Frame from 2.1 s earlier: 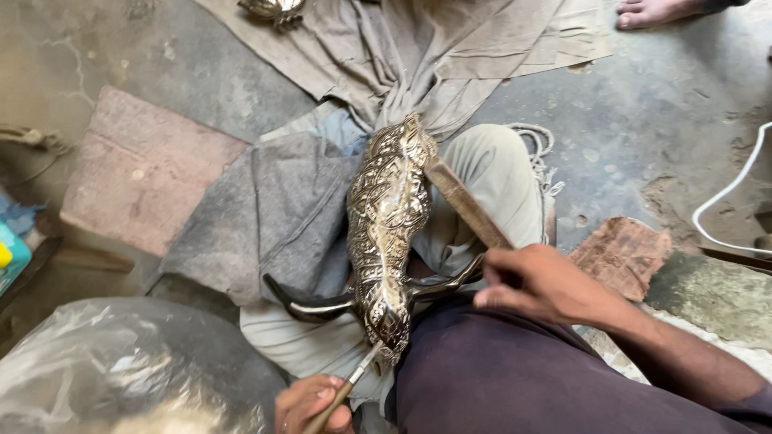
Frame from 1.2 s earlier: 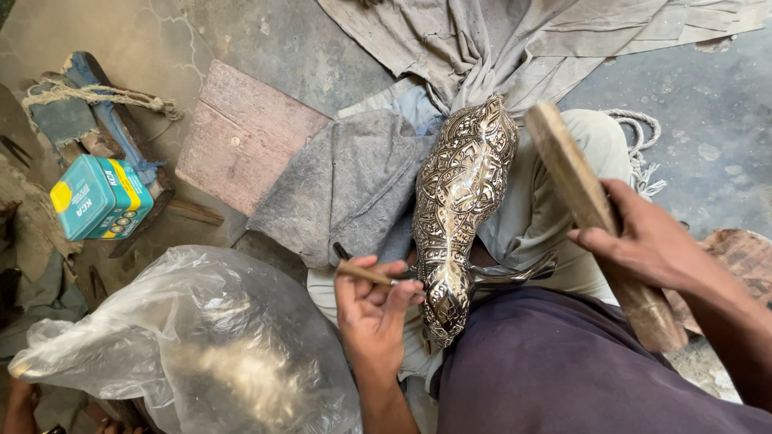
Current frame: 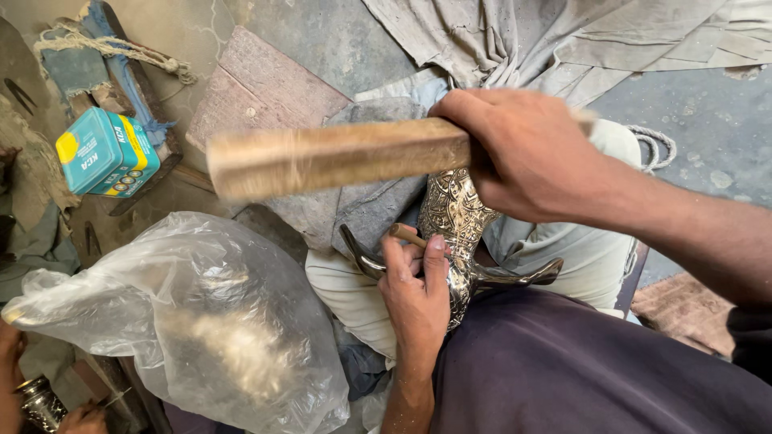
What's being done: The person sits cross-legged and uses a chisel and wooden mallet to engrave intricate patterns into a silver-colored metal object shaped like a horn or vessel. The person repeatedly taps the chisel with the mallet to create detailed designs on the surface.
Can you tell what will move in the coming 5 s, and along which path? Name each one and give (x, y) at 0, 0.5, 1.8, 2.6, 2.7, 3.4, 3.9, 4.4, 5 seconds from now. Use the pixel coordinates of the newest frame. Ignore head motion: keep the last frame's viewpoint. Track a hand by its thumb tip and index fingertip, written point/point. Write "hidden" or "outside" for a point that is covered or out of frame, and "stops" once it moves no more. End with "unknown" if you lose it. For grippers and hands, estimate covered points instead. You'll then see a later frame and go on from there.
wooden mallet stick: (404, 147) (433, 131) (475, 123) (525, 72) (525, 74) (523, 71) (535, 75) (553, 68) (555, 95)
small metal chisel: (416, 240) (411, 237) (410, 230) (365, 295) (330, 291) (250, 225) (395, 307) (380, 280) (368, 271)
engraved silver horned animal figurine: (458, 211) (458, 211) (458, 211) (468, 200) (469, 200) (475, 203) (463, 198) (452, 174) (456, 188)
grey felt cloth: (350, 205) (350, 205) (350, 205) (350, 205) (350, 205) (322, 155) (337, 161) stops
left hand: (438, 237)/(422, 239) (432, 233)/(419, 241) (431, 227)/(416, 236) (358, 290)/(366, 287) (336, 268)/(335, 278) (267, 215)/(265, 229) (408, 318)/(391, 299) (395, 283)/(381, 277) (381, 279)/(371, 268)
right hand: (472, 151)/(444, 116) (486, 127)/(472, 112) (510, 118)/(486, 108) (505, 81)/(497, 88) (507, 82)/(496, 95) (516, 86)/(507, 98) (522, 89)/(513, 91) (542, 67)/(527, 68) (537, 80)/(521, 83)

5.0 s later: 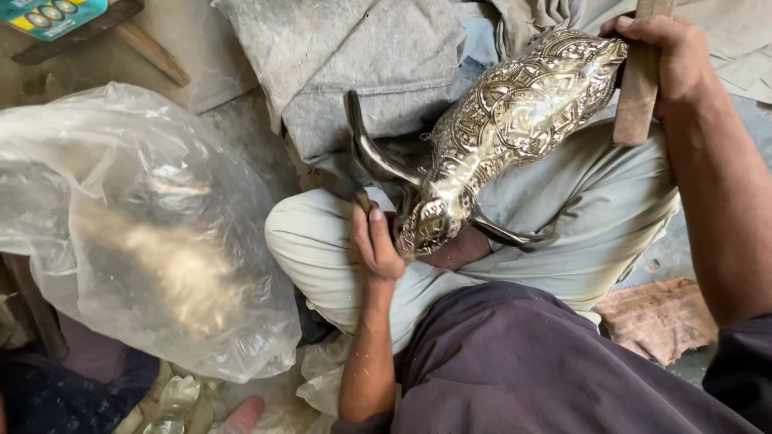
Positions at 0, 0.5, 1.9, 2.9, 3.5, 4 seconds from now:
wooden mallet stick: (643, 54) (644, 60) (675, 194) (648, 212) (613, 237) (624, 209)
small metal chisel: (367, 205) (357, 207) (445, 175) (546, 185) (540, 191) hidden
engraved silver horned animal figurine: (501, 133) (493, 139) (541, 143) stops
left hand: (380, 217)/(370, 202) (368, 214)/(358, 191) (472, 190)/(451, 163) (536, 204)/(558, 171) (525, 204)/(544, 177) (559, 271)/(552, 254)
right hand: (631, 28)/(608, 29) (618, 44)/(602, 43) (624, 243)/(660, 201) (628, 245)/(651, 215) (622, 265)/(632, 235) (601, 253)/(609, 229)

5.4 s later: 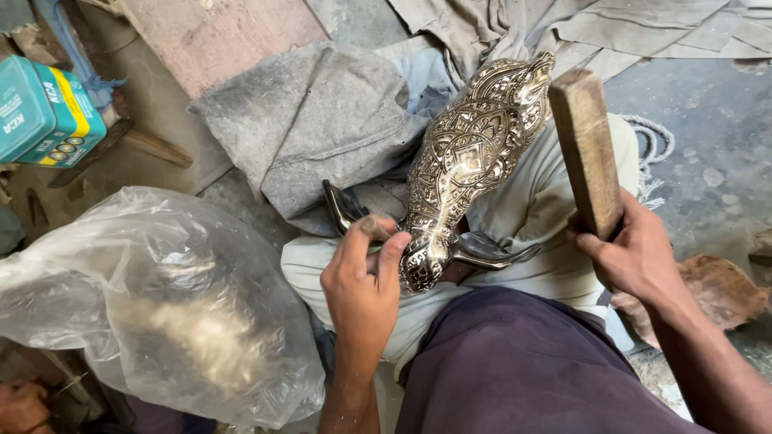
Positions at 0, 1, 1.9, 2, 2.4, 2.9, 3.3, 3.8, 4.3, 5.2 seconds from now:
wooden mallet stick: (595, 181) (509, 128) (533, 137) (522, 149) (536, 146) (535, 141) (543, 173) (534, 178) (540, 187) (561, 224)
small metal chisel: (382, 235) (419, 215) (422, 218) (423, 218) (423, 223) (424, 228) (423, 229) (425, 237) (422, 243) (429, 253)
left hand: (401, 232)/(387, 227) (439, 225)/(417, 217) (441, 229)/(420, 216) (442, 230)/(420, 218) (443, 235)/(426, 221) (443, 239)/(425, 228) (442, 240)/(424, 229) (443, 247)/(425, 229) (442, 252)/(425, 240) (444, 260)/(430, 242)
right hand: (578, 237)/(580, 206) (551, 145)/(540, 123) (568, 157)/(549, 129) (572, 164)/(554, 138) (568, 171)/(558, 140) (560, 184)/(560, 144) (577, 170)/(558, 150) (571, 189)/(560, 166) (573, 204)/(563, 174) (580, 232)/(570, 206)

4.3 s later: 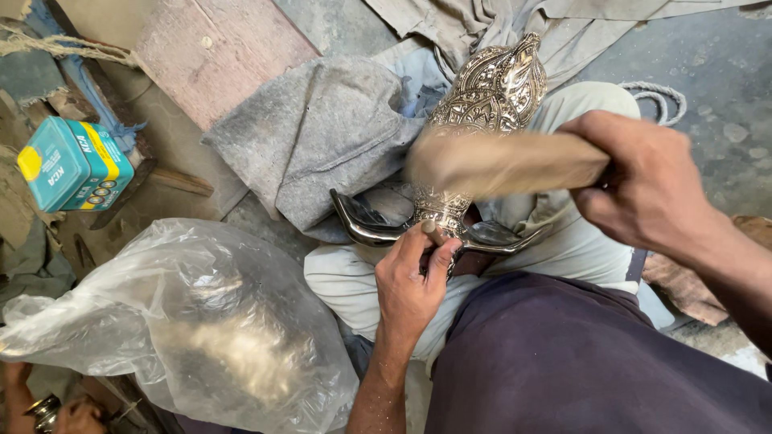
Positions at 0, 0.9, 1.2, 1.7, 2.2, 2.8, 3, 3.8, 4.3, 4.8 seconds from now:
wooden mallet stick: (543, 162) (574, 196) (572, 206) (602, 212) (579, 215) (643, 167) (611, 159) (580, 173) (582, 180) (600, 174)
small metal chisel: (435, 236) (443, 245) (448, 245) (457, 246) (449, 221) (471, 183) (473, 179) (480, 189) stops
left hand: (456, 242)/(438, 233) (459, 250)/(443, 234) (463, 252)/(453, 231) (460, 255)/(457, 237) (458, 233)/(452, 211) (478, 201)/(468, 161) (479, 202)/(472, 165) (485, 214)/(487, 172) (482, 214)/(485, 177) (480, 212)/(484, 180)
right hand: (580, 174)/(564, 145) (596, 202)/(580, 176) (599, 202)/(588, 190) (605, 210)/(612, 191) (585, 240)/(590, 207) (595, 223)/(614, 186) (593, 216)/(615, 179) (575, 226)/(595, 192) (575, 226)/(590, 190) (583, 225)/(603, 195)

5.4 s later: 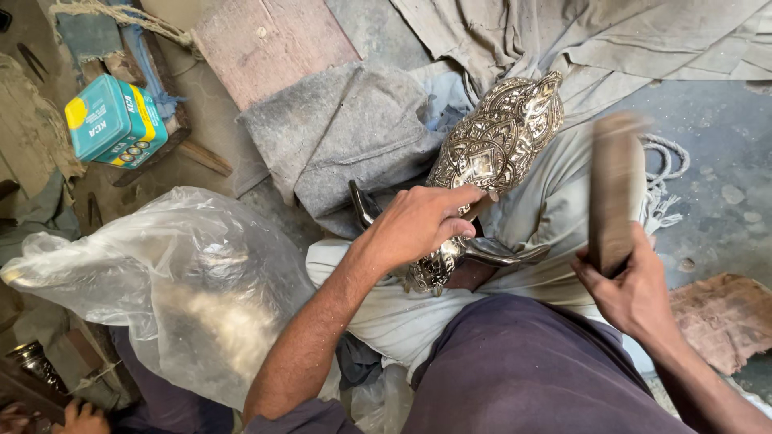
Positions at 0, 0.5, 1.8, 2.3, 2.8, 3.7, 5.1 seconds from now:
wooden mallet stick: (612, 217) (578, 227) (599, 217) (626, 182) (594, 208) (554, 203) (580, 164)
small metal chisel: (478, 209) (476, 211) (477, 214) (473, 213) (469, 214) (455, 222) (453, 220)
left hand: (476, 230)/(479, 194) (473, 231)/(480, 194) (472, 235)/(476, 205) (467, 232)/(474, 201) (456, 224)/(469, 199) (439, 227)/(458, 202) (439, 231)/(450, 197)
right hand: (579, 260)/(601, 233) (598, 257)/(603, 225) (610, 243)/(622, 218) (587, 242)/(605, 219) (595, 236)/(598, 212) (585, 216)/(581, 194) (572, 182)/(583, 168)

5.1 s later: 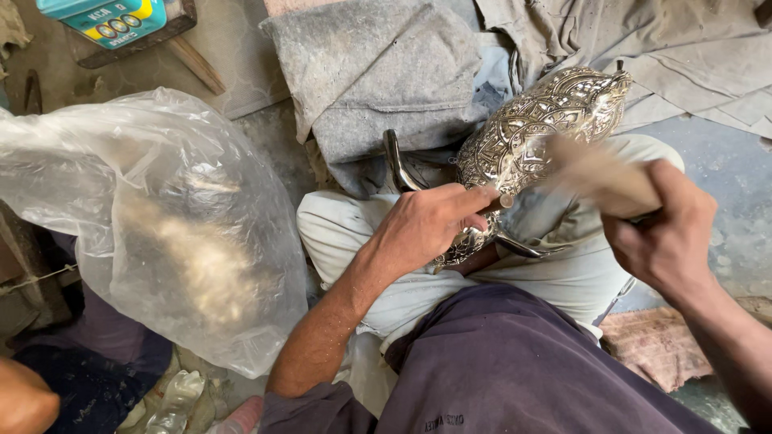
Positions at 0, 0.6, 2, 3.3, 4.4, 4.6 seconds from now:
wooden mallet stick: (621, 187) (578, 191) (582, 166) (562, 130) (587, 155) (589, 158)
small metal chisel: (491, 206) hidden hidden (444, 197) stops
left hand: (468, 213)/(500, 182) (470, 219)/(486, 192) (468, 217)/(462, 188) (461, 203)/(446, 190) stops
right hand: (608, 202)/(622, 191) (615, 193)/(609, 174) (624, 173)/(613, 147) (606, 165)/(599, 104) (620, 153)/(602, 133) (617, 155)/(607, 143)

